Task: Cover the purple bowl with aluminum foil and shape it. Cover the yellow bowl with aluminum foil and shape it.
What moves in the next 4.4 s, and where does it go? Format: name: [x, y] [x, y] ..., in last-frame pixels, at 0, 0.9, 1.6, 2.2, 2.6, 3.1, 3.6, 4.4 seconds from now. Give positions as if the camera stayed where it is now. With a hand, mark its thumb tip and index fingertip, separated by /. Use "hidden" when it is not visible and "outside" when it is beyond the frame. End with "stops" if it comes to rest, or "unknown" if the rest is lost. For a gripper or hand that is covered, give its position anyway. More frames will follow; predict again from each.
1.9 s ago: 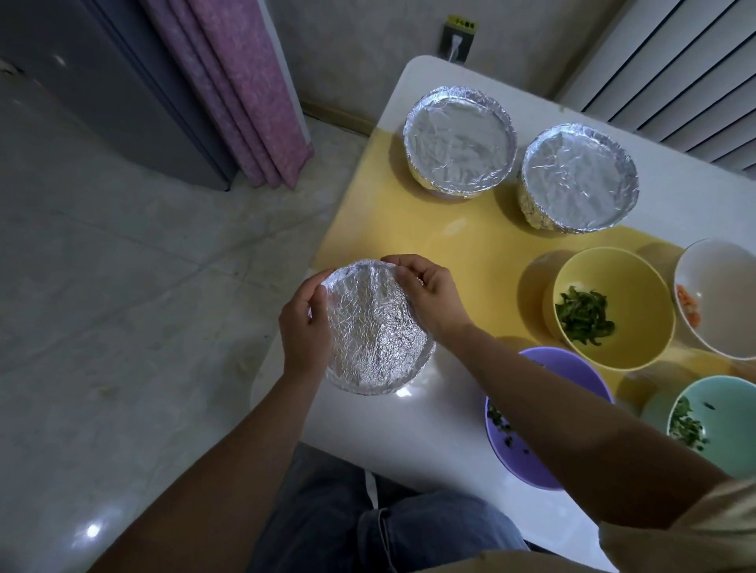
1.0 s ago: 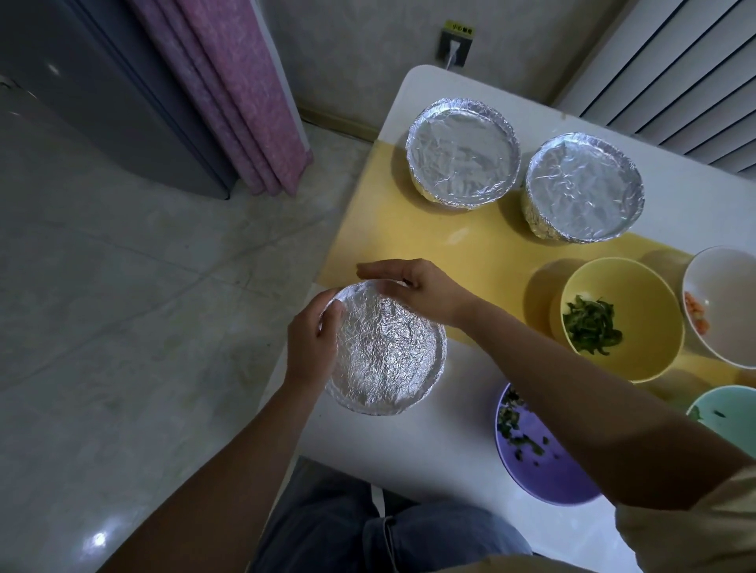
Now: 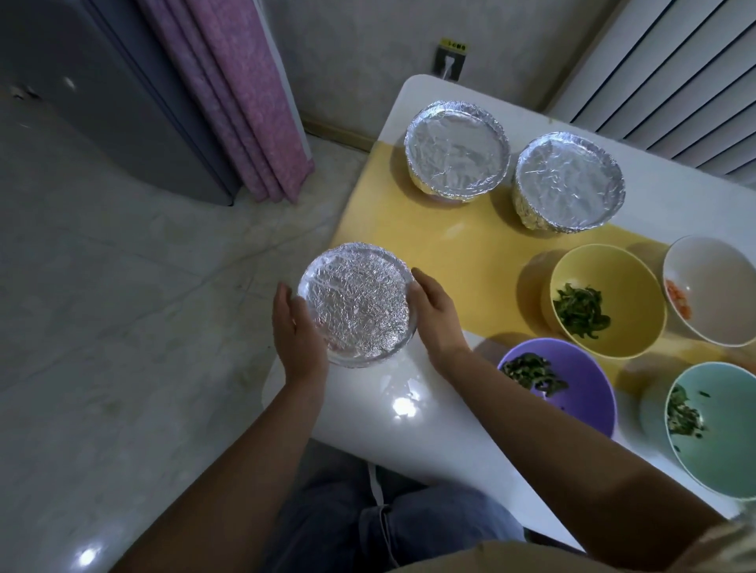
foil-covered bowl: [358, 304] [402, 264] [411, 249] [409, 239] [410, 237] [401, 239] stops
purple bowl: [555, 398] [555, 398] [555, 398] [555, 398] [555, 398] [560, 414] [525, 467] [623, 530]
left hand: [296, 300]/[289, 283] [345, 239]/[352, 243] [367, 219]/[364, 212] [398, 296]/[402, 301] [411, 306]/[412, 298] [490, 386]/[491, 363] [442, 429]/[433, 410] [709, 547]/[711, 554]
right hand: [410, 283]/[410, 272] [453, 243]/[441, 228] [468, 245]/[468, 232] [435, 290]/[448, 274] [455, 295]/[461, 280] [595, 413]/[609, 381] [556, 432]/[547, 412] outside/[755, 534]

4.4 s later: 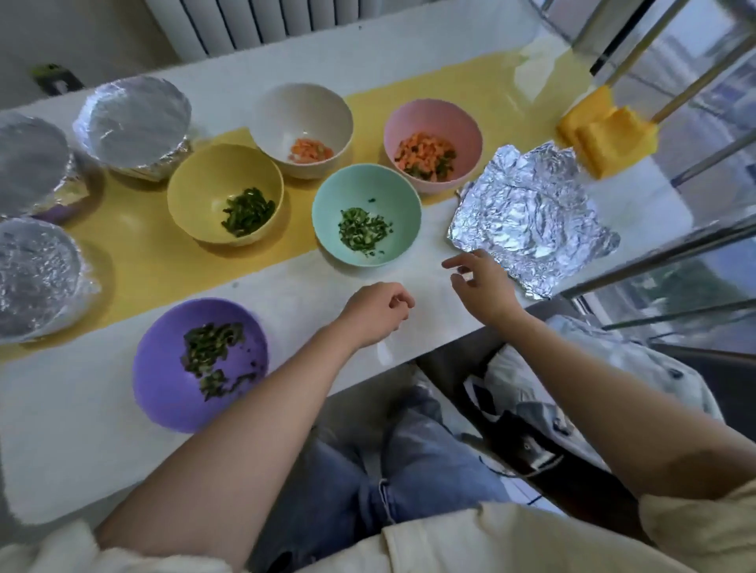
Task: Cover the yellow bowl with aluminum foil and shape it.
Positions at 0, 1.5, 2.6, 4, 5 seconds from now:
purple bowl: [201, 364] [201, 364] hidden [200, 362] [171, 375]
aluminum foil sheet: [532, 219] [393, 266] [259, 319] [254, 342] [242, 346]
left hand: [400, 303]/[412, 305] [306, 228]/[313, 228] [126, 375]/[136, 382] [129, 382]/[166, 380] [186, 409]/[125, 382]
right hand: [456, 275]/[445, 266] [439, 212]/[447, 231] [267, 287]/[290, 306] [246, 293]/[267, 299] [220, 316]/[217, 284]

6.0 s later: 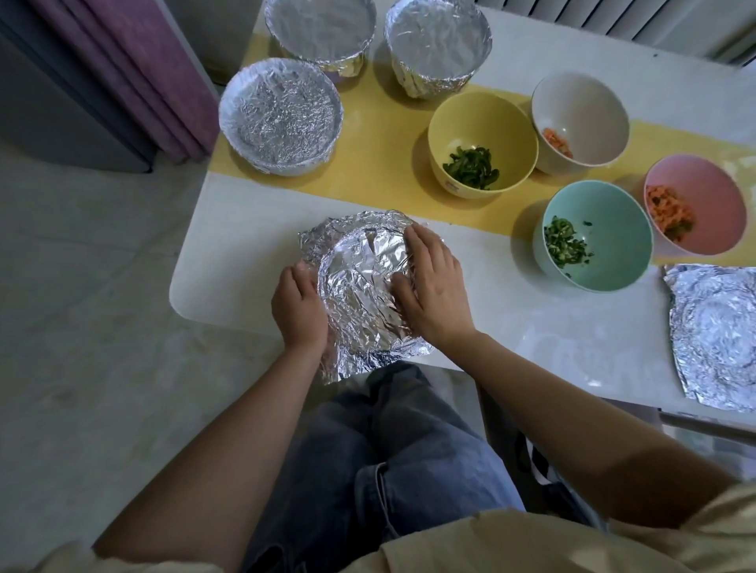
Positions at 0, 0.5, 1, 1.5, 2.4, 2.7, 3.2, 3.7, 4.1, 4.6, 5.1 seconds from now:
purple bowl: [372, 287] [374, 288] [385, 289] [383, 290] [393, 242] [396, 243] stops
aluminum foil sheet: [369, 291] [372, 290] [383, 294] [382, 298] [391, 245] [397, 242] [396, 241] [401, 236] stops
left hand: [293, 265]/[309, 274] [304, 264]/[320, 282] [340, 250]/[336, 227] [348, 237]/[351, 222] [324, 223]/[307, 211] [348, 247]/[324, 221] [344, 248]/[325, 229] [345, 259]/[335, 270] [342, 258]/[339, 286] [335, 249]/[333, 280] [345, 258]/[341, 284]
right hand: [399, 273]/[410, 231] [412, 259]/[414, 232] [397, 232]/[391, 222] [372, 229]/[363, 221] [413, 195]/[415, 169] [378, 276]/[391, 224] [379, 291]/[399, 235] [374, 287]/[377, 290] [372, 286]/[374, 293] [369, 300]/[378, 284] [376, 292]/[380, 293]

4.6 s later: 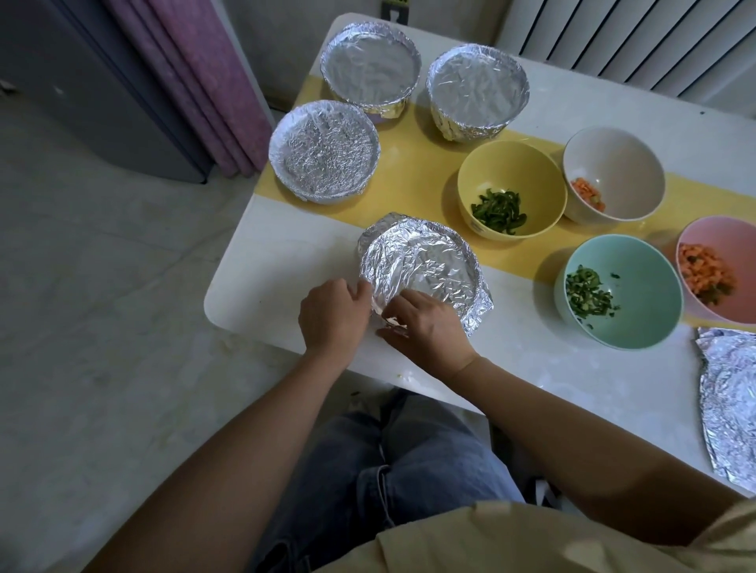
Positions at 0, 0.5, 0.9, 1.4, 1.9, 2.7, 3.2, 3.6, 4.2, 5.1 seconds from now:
aluminum foil sheet: [423, 272] [420, 271] [421, 270] [415, 271] [413, 269] [414, 265] [417, 265] [415, 263] [415, 260] [416, 257]
left hand: [357, 277]/[352, 306] [366, 286]/[359, 310] [367, 290]/[359, 312] [362, 292]/[357, 317] [357, 279]/[352, 301] [369, 295]/[371, 324] [366, 288]/[361, 313] [367, 289]/[366, 317] [369, 288]/[375, 311] [369, 285]/[377, 294]
right hand: [384, 329]/[394, 315] [391, 321]/[395, 323] [386, 323]/[387, 321] [386, 323]/[393, 328] [376, 311]/[382, 317] [380, 319]/[390, 322] [379, 319]/[391, 316] [392, 313]/[400, 325] [391, 312]/[393, 323] [386, 317]/[390, 301]

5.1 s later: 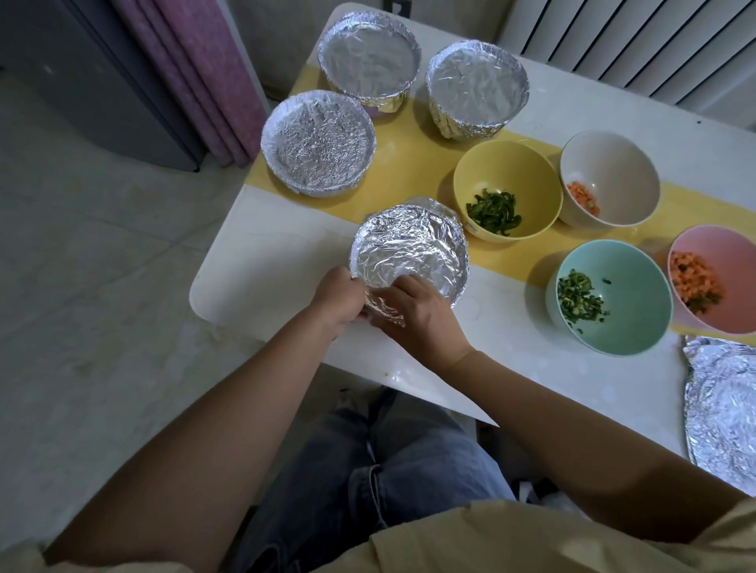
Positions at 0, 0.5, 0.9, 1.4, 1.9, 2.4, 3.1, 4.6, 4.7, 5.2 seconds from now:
left hand: [360, 282]/[368, 292] [362, 300]/[376, 298] [358, 298]/[370, 307] [364, 288]/[361, 315] [358, 296]/[362, 312] [350, 283]/[349, 303] [366, 293]/[371, 318] [350, 287]/[350, 300] [350, 288]/[347, 298] [353, 279]/[350, 300]
right hand: [376, 315]/[380, 299] [379, 307]/[384, 317] [368, 308]/[376, 307] [388, 315]/[392, 323] [381, 316]/[386, 320] [386, 315]/[391, 317] [375, 309]/[380, 317] [381, 308]/[379, 315] [380, 308]/[378, 313] [384, 312]/[389, 319]

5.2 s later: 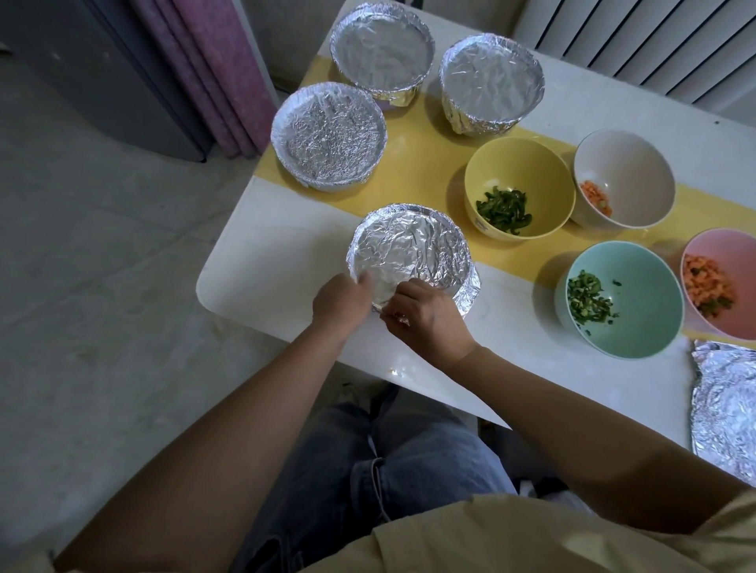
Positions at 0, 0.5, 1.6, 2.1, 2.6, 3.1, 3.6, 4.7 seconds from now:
purple bowl: [409, 259] [406, 260] [403, 258] [402, 259] [401, 259] [400, 259] [396, 260] [393, 258]
aluminum foil sheet: [411, 256] [409, 258] [403, 255] [402, 257] [401, 256] [400, 255] [396, 258] [393, 256]
left hand: [361, 275]/[357, 295] [354, 293]/[356, 308] [359, 295]/[362, 310] [353, 298]/[359, 299] [371, 293]/[376, 313] [356, 296]/[369, 303] [353, 290]/[367, 301] [355, 291]/[362, 310]
right hand: [391, 309]/[396, 316] [387, 311]/[390, 319] [385, 308]/[386, 317] [381, 328]/[392, 309] [385, 312]/[388, 319] [367, 311]/[378, 313] [384, 309]/[395, 321] [392, 307]/[400, 318]

